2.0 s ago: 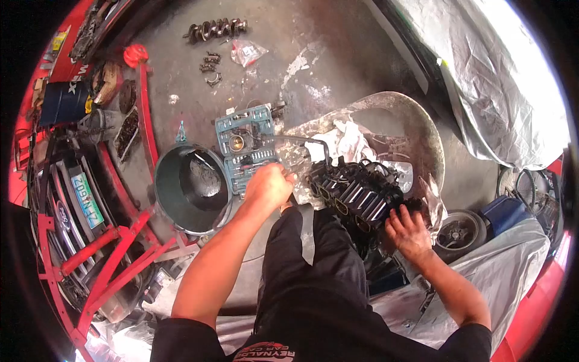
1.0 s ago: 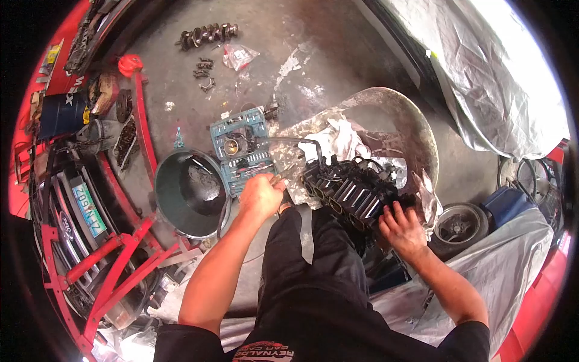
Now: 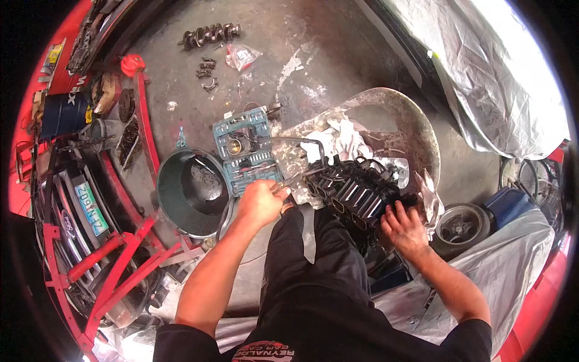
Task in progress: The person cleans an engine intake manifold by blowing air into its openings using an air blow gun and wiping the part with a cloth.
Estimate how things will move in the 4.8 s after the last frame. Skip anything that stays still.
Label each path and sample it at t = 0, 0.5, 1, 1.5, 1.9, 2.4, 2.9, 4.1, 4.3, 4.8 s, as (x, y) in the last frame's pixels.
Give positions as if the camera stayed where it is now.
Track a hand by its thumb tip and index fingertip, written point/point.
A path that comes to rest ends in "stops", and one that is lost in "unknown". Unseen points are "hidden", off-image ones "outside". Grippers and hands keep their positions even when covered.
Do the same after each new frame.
black plastic intake manifold: (355, 193) (357, 194) (360, 196) (350, 203) (351, 209) (354, 212) (349, 224) (294, 263) (274, 271) (254, 296)
metal air blow gun with hose: (288, 184) (316, 166) (300, 193) (284, 215) (284, 222) (276, 271) (303, 287) (207, 299) (208, 293) (197, 272)
stained white cloth: (430, 197) (430, 197) (430, 197) (430, 197) (430, 197) (430, 197) (430, 197) (376, 264) (344, 290) (307, 339)
left hand: (286, 192)/(275, 194) (315, 179)/(302, 177) (296, 208)/(284, 207) (274, 227)/(270, 234) (280, 237)/(279, 235) (263, 282)/(262, 285) (296, 299)/(291, 297) (210, 311)/(213, 307) (210, 306)/(211, 303) (196, 286)/(198, 284)

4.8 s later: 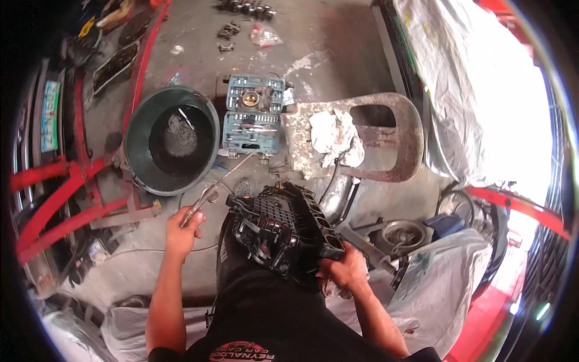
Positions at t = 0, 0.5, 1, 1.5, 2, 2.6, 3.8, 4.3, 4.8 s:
black plastic intake manifold: (284, 230) (295, 248) (277, 266) (306, 244) (349, 173) (349, 147) (350, 138) (351, 135) (353, 134)
metal air blow gun with hose: (208, 194) (236, 203) (237, 199) (211, 184) (255, 208) (282, 233) (282, 206) (301, 219) (310, 212)
stained white cloth: (335, 286) (323, 304) (293, 324) (328, 298) (389, 218) (392, 183) (403, 158) (405, 150) (405, 151)
left hand: (201, 214)/(201, 213) (227, 220)/(224, 220) (224, 214)/(221, 215) (199, 201)/(201, 199) (243, 234)/(238, 219) (276, 259)/(266, 244) (293, 227)/(284, 221) (307, 230)/(300, 230) (315, 218)/(307, 219)
right hand: (324, 262)/(336, 249) (318, 285)/(329, 275) (292, 303)/(305, 296) (335, 275)/(333, 276) (389, 199)/(385, 201) (390, 157)/(386, 160) (397, 132)/(394, 133) (398, 127)/(393, 129) (399, 126)/(393, 127)

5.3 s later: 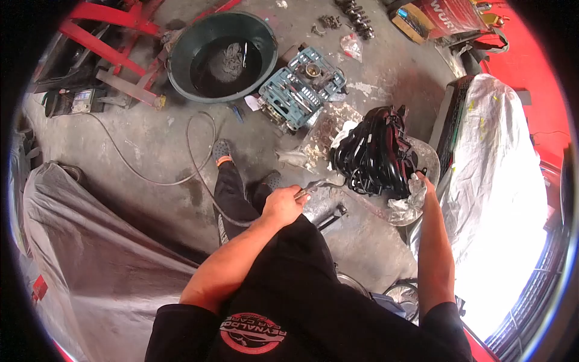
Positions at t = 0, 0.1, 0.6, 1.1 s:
metal air blow gun with hose: (309, 188) (310, 191) (294, 182) (299, 176)
left hand: (308, 196)/(300, 194) (308, 200)/(300, 198) (295, 189)/(285, 189) (300, 180)/(292, 185)

